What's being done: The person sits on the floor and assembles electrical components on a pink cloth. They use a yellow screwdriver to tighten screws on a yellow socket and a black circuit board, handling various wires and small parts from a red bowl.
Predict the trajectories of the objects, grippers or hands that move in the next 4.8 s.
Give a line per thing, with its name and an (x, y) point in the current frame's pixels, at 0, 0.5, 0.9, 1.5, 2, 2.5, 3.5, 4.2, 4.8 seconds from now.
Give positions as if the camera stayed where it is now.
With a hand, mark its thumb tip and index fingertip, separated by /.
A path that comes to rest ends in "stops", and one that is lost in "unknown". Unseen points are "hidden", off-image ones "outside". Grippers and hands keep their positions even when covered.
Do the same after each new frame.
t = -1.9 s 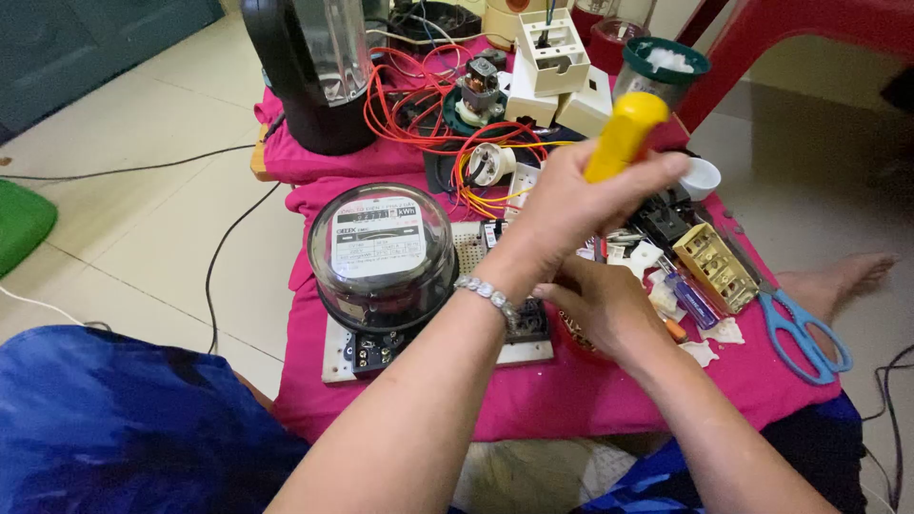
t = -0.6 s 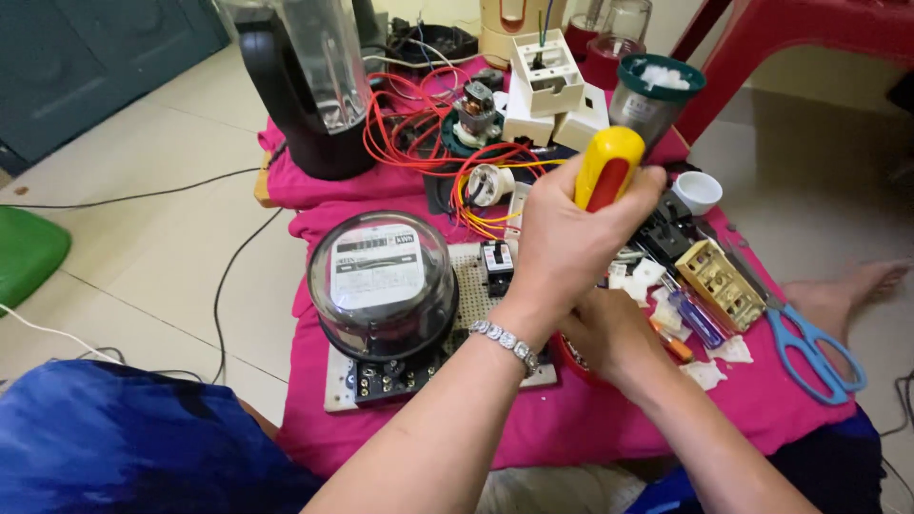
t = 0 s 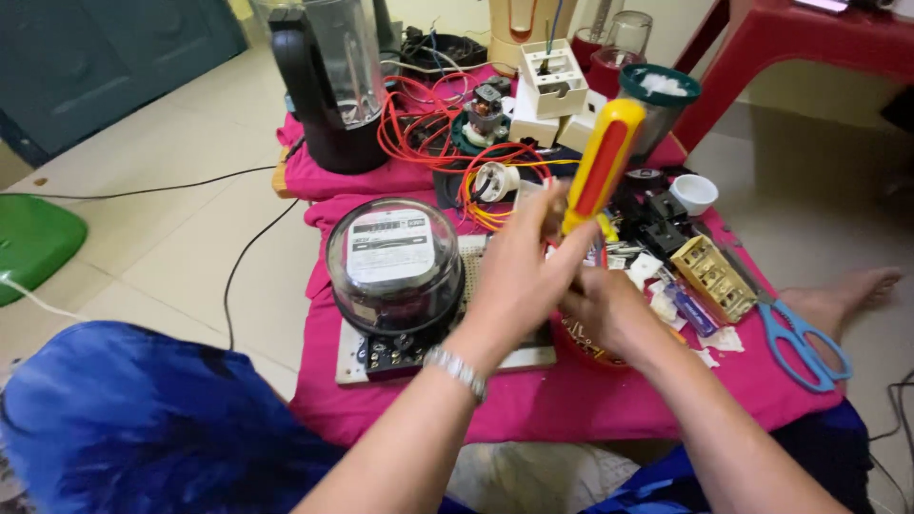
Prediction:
yellow-handled screwdriver: (588, 197) (674, 157) (661, 182) (624, 210) (620, 228) stops
yellow triple socket cover: (713, 278) (713, 278) (713, 278) (713, 278) (713, 278) (718, 277) (548, 297) (531, 318) (511, 327)
left hand: (597, 231)/(568, 189) (522, 382)/(521, 321) (527, 396)/(524, 327) (569, 428)/(542, 346) (565, 431)/(539, 341) (564, 432)/(544, 337) (548, 356)/(497, 295) (504, 377)/(480, 357) (491, 400)/(461, 350)
right hand: (556, 298)/(558, 300) (597, 270)/(590, 270) (639, 292)/(637, 298) (628, 303)/(638, 304) (615, 313)/(637, 323) (651, 286)/(675, 292) (596, 292)/(583, 279) (560, 355)/(568, 302) (543, 355)/(538, 301)

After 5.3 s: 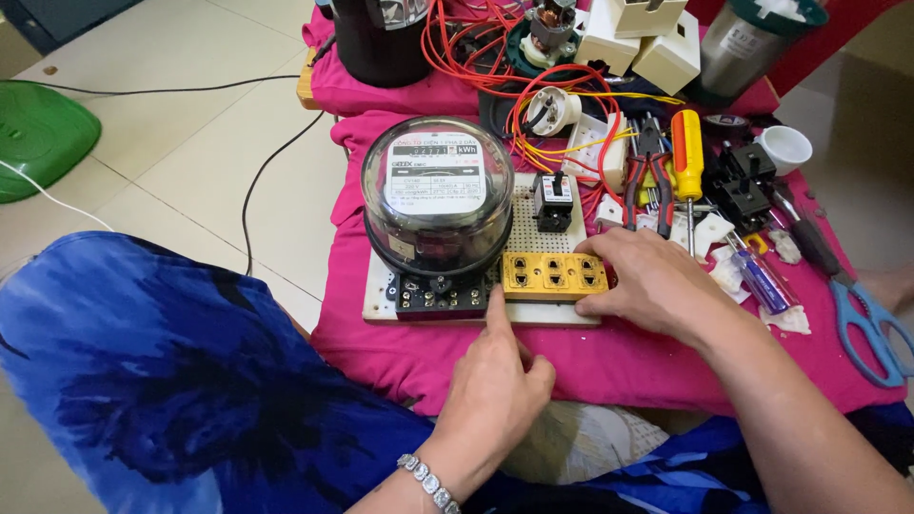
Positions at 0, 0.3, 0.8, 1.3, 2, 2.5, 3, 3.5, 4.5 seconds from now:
yellow triple socket cover: (554, 274) (551, 274) (555, 275) (553, 273) (543, 270) (532, 270) (527, 273) (527, 271) (559, 275)
left hand: (535, 363)/(483, 294) (548, 363)/(491, 269) (522, 356)/(511, 275) (523, 356)/(514, 275) (523, 356)/(514, 272) (523, 360)/(515, 272) (527, 353)/(485, 270) (538, 350)/(492, 281) (521, 351)/(503, 268)
right hand: (584, 313)/(586, 252) (584, 308)/(583, 253) (582, 312)/(576, 239) (566, 305)/(558, 244) (534, 294)/(537, 246) (529, 292)/(530, 261) (518, 301)/(525, 257) (519, 300)/(528, 256) (576, 306)/(577, 248)

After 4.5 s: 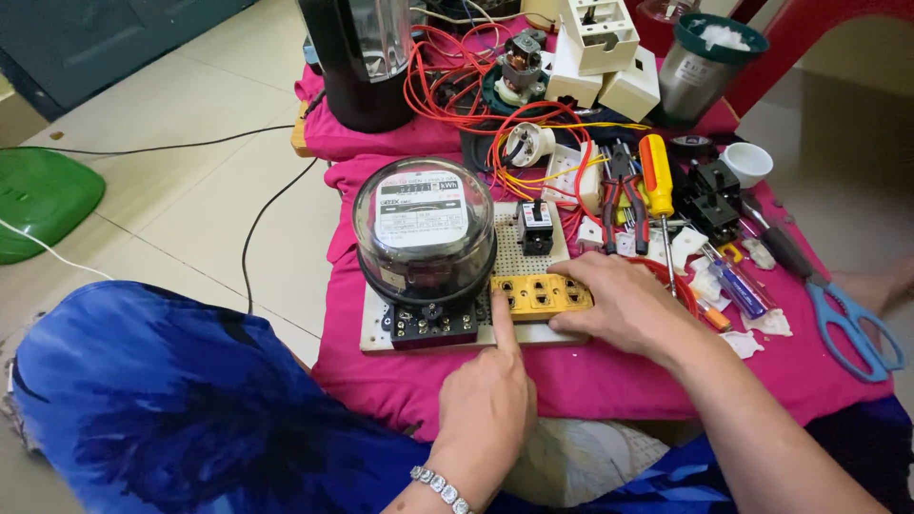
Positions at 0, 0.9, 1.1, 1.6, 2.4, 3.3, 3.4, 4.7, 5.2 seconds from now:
left hand: (511, 372)/(488, 292) (522, 377)/(509, 296) (526, 368)/(515, 300) stops
right hand: (560, 324)/(558, 269) (568, 316)/(571, 244) (684, 268)/(688, 258) (672, 281)/(697, 292) (691, 268)/(712, 272) (684, 298)/(656, 297) (692, 298)/(661, 290) (695, 313)/(691, 311) (663, 326)/(666, 324)

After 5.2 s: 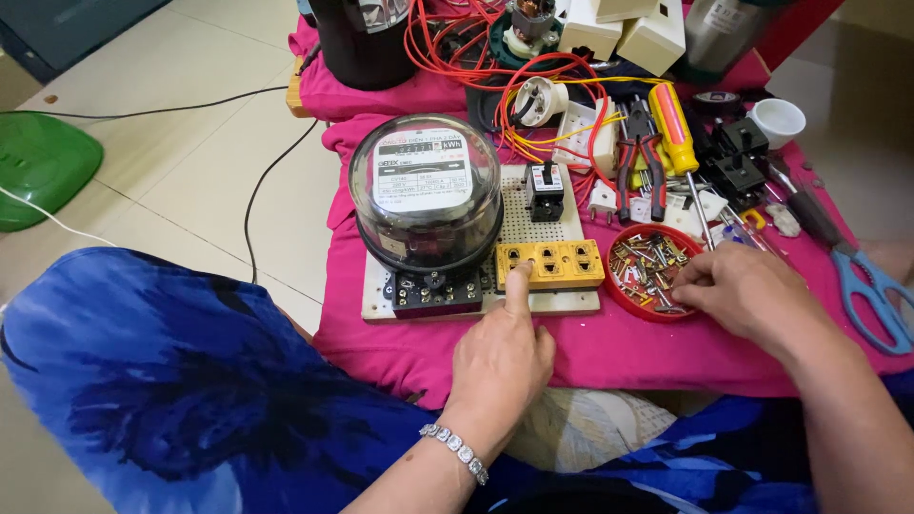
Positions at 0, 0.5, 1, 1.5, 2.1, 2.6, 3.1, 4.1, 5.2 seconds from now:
right hand: (679, 296)/(681, 293) (695, 258)/(677, 239) (697, 278)/(686, 266) (702, 280)/(686, 270) (678, 272)/(656, 258) (657, 259)/(648, 254) (668, 261)/(650, 252) (697, 256)/(680, 247) (715, 265)/(677, 248)

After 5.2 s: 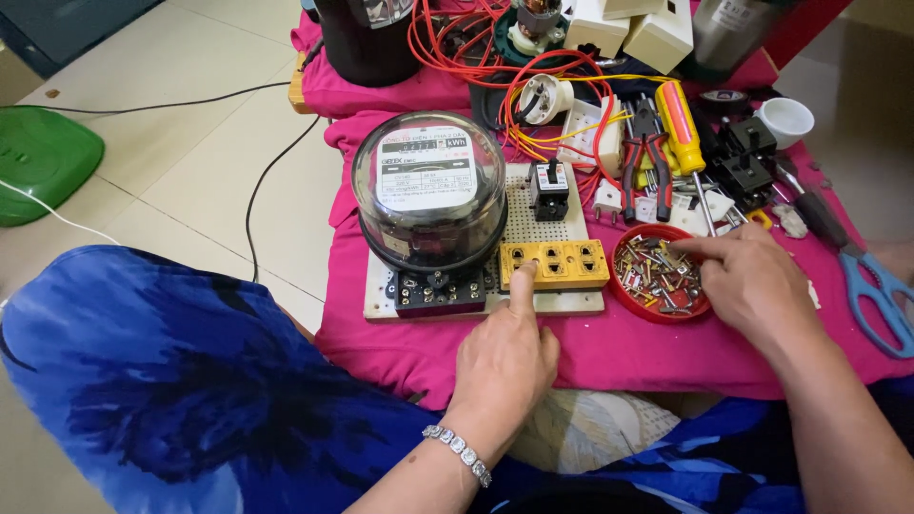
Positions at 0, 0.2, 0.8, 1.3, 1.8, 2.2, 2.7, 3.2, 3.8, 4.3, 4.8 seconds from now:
small black knob-like part: hidden hidden hidden hidden hidden hidden (674, 234) (674, 240) (668, 239) (691, 212) (682, 209)
right hand: (722, 266)/(683, 249) (733, 255)/(699, 245) (715, 267)/(673, 252) (705, 258)/(679, 246) (707, 255)/(668, 238) (663, 248)/(667, 245) (684, 239)/(682, 233) (692, 254)/(682, 244) (684, 247)/(669, 230) (721, 212)/(705, 201) (705, 210)/(689, 198)

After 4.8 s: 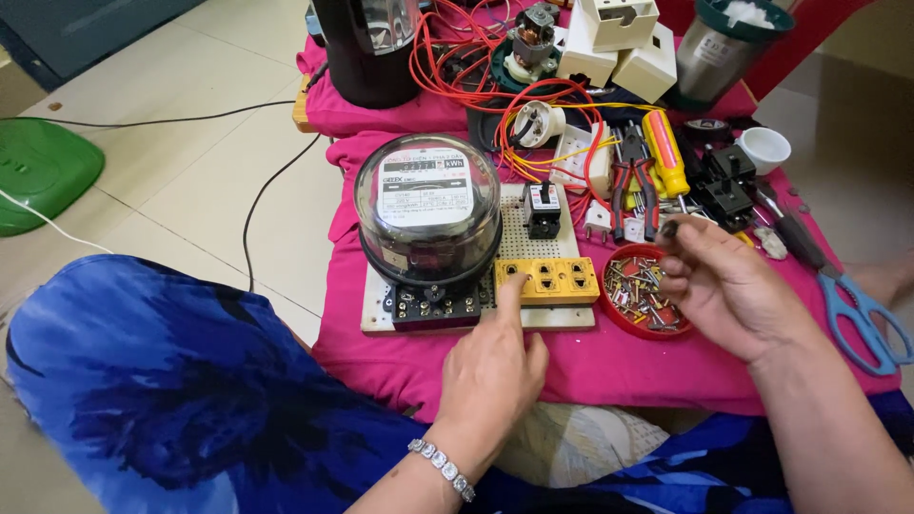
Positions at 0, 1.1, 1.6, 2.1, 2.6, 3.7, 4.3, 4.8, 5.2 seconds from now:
yellow triple socket cover: (546, 280) (577, 286) stops
small black knob-like part: (668, 228) (573, 265) (568, 268) (561, 264) (544, 256) hidden hidden hidden hidden
left hand: (529, 342)/(514, 273) (568, 283)/(571, 260) (572, 282)/(564, 258) (565, 277)/(558, 258) (538, 260)/(543, 255) (594, 327)/(590, 290) (562, 317)/(558, 281) (562, 320)/(561, 285) (557, 321)/(557, 291)
right hand: (690, 230)/(675, 218) (601, 275)/(587, 264) (589, 271)/(583, 268) (579, 277)/(575, 257) (592, 264)/(592, 243) (643, 308)/(632, 285) (802, 244)/(809, 225) (694, 264)/(689, 256) (664, 273)/(644, 267)

